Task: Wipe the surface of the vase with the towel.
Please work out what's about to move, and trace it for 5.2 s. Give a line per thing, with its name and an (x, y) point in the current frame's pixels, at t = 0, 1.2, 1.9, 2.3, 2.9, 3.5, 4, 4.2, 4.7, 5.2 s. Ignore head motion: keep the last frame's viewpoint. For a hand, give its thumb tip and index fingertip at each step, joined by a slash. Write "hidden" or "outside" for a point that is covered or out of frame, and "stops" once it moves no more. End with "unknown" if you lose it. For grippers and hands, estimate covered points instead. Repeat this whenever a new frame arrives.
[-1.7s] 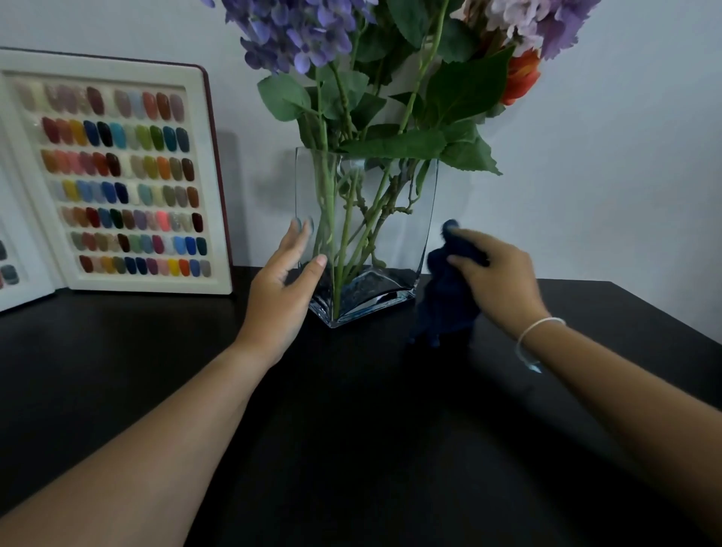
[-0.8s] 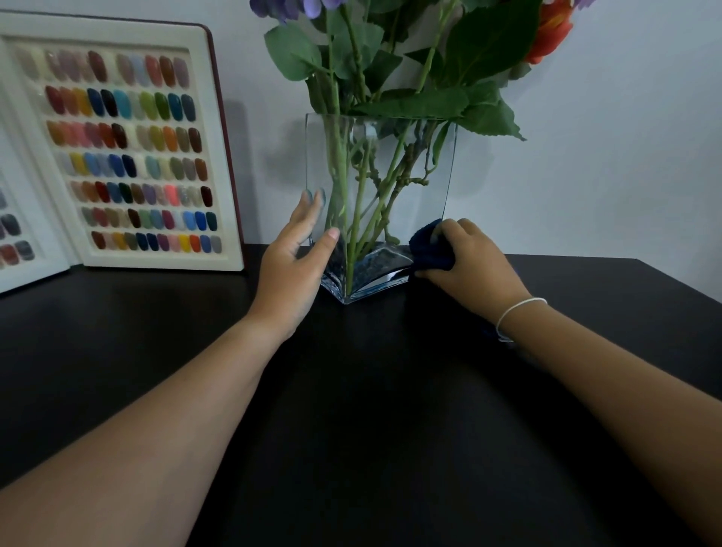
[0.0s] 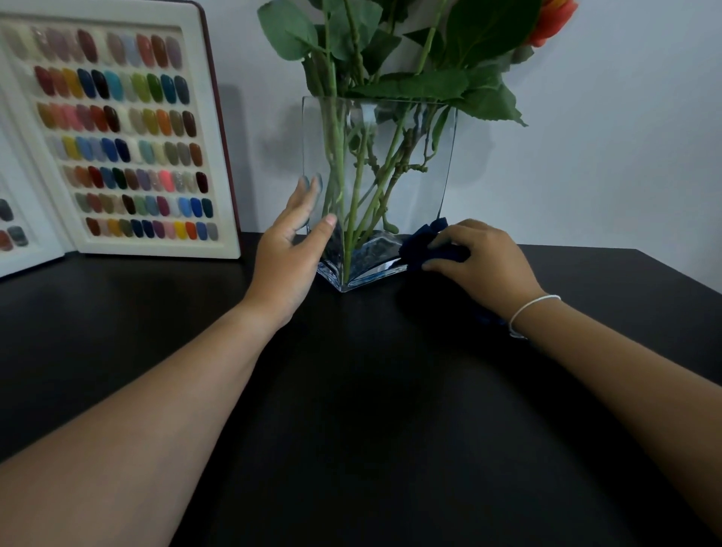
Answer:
dark blue towel: (431, 250) (387, 269) (385, 272) (428, 260) (415, 260) (383, 269) (360, 276) (385, 265) (431, 245) (378, 235)
right hand: (424, 261)/(429, 246) (386, 284)/(377, 263) (391, 279)/(374, 256) (439, 259)/(424, 241) (412, 275)/(418, 249) (379, 281)/(381, 257) (359, 286)/(361, 264) (384, 277)/(385, 255) (429, 247)/(433, 230) (376, 243)/(374, 221)

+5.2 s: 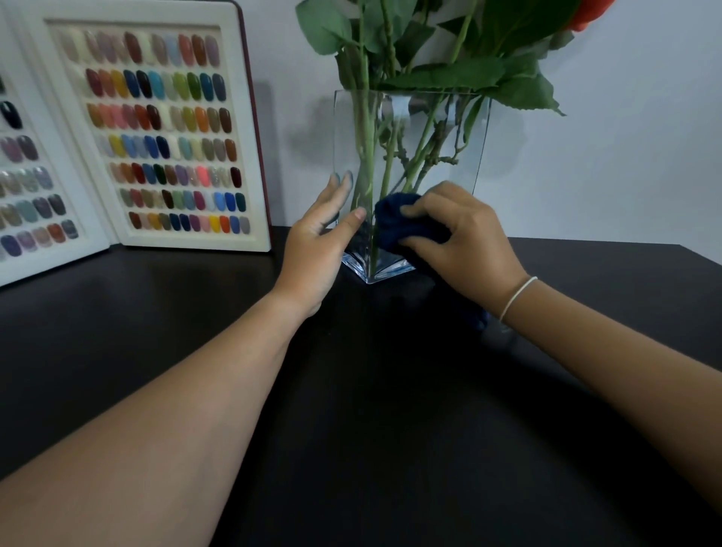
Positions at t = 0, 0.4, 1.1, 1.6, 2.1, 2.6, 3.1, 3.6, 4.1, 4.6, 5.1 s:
dark blue towel: (408, 228) (394, 266) (407, 260) (456, 247) (408, 261) (417, 255) (487, 237) (501, 234) (557, 261) stops
left hand: (363, 211)/(350, 170) (363, 210)/(348, 171) (364, 213)/(351, 174) (365, 214)/(350, 176) (365, 213)/(350, 175) (365, 213)/(352, 174) (368, 213)/(355, 175) (381, 222)/(348, 164) (373, 218)/(346, 167) (349, 211)/(336, 179) (340, 206)/(327, 183)
right hand: (406, 236)/(405, 214) (398, 276)/(392, 255) (416, 268)/(415, 246) (465, 249)/(468, 234) (407, 268)/(409, 252) (419, 264)/(419, 247) (483, 246)/(493, 234) (508, 237)/(507, 220) (464, 206)/(474, 171) (470, 212)/(469, 176) (465, 213)/(467, 172)

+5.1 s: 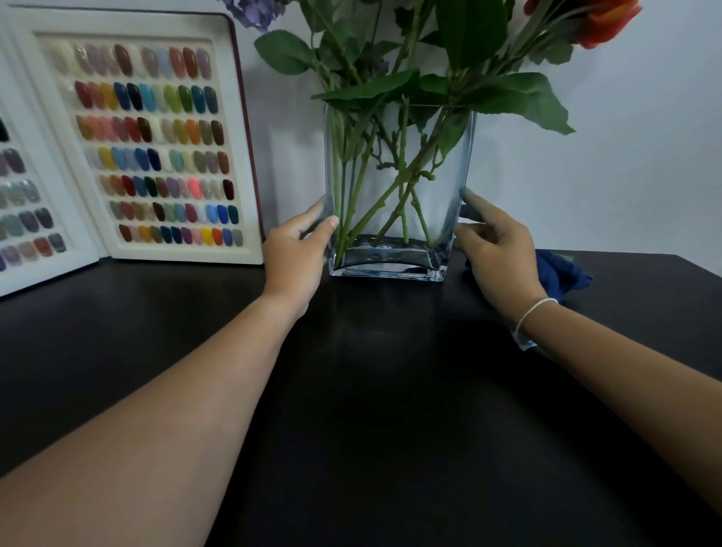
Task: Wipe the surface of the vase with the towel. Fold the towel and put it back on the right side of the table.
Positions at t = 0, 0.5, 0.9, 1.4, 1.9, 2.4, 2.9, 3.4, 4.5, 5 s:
dark blue towel: (551, 275) (499, 260) (512, 282) (359, 268) (368, 281) (362, 270) (411, 283) (510, 301) outside hidden
left hand: (334, 219)/(321, 195) (332, 218)/(323, 193) (330, 218)/(325, 196) (327, 218)/(324, 201) (328, 220)/(325, 201) (328, 217)/(325, 203) (328, 220)/(327, 205) (330, 220)/(327, 197) (684, 266)/outside unknown
right hand: (461, 225)/(462, 184) (464, 257)/(473, 227) (498, 265)/(475, 238) (354, 267)/(339, 246) (371, 270)/(354, 261) (365, 272)/(355, 260) (412, 273)/(398, 261) (471, 270)/(458, 257) outside unknown

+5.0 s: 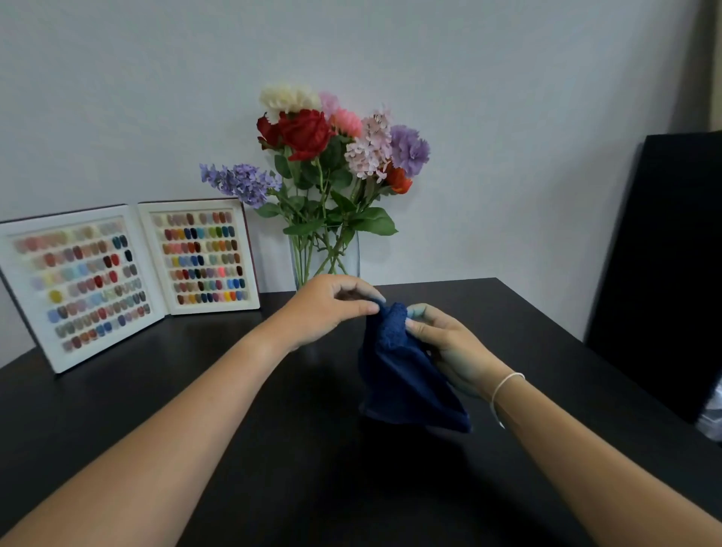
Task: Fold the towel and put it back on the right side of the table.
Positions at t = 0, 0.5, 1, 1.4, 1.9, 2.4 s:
dark blue towel: (403, 372) (352, 336) (376, 335) (485, 350) (586, 428) (585, 435)
left hand: (379, 306)/(389, 300) (355, 267)/(361, 270) (354, 264)/(360, 268) (431, 285)/(440, 292) (513, 357)/(515, 366) (504, 375)/(505, 363)
right hand: (399, 325)/(399, 319) (372, 325)/(383, 316) (421, 302)/(414, 312) (520, 288)/(507, 289) (601, 356)/(596, 364) (599, 367)/(597, 367)

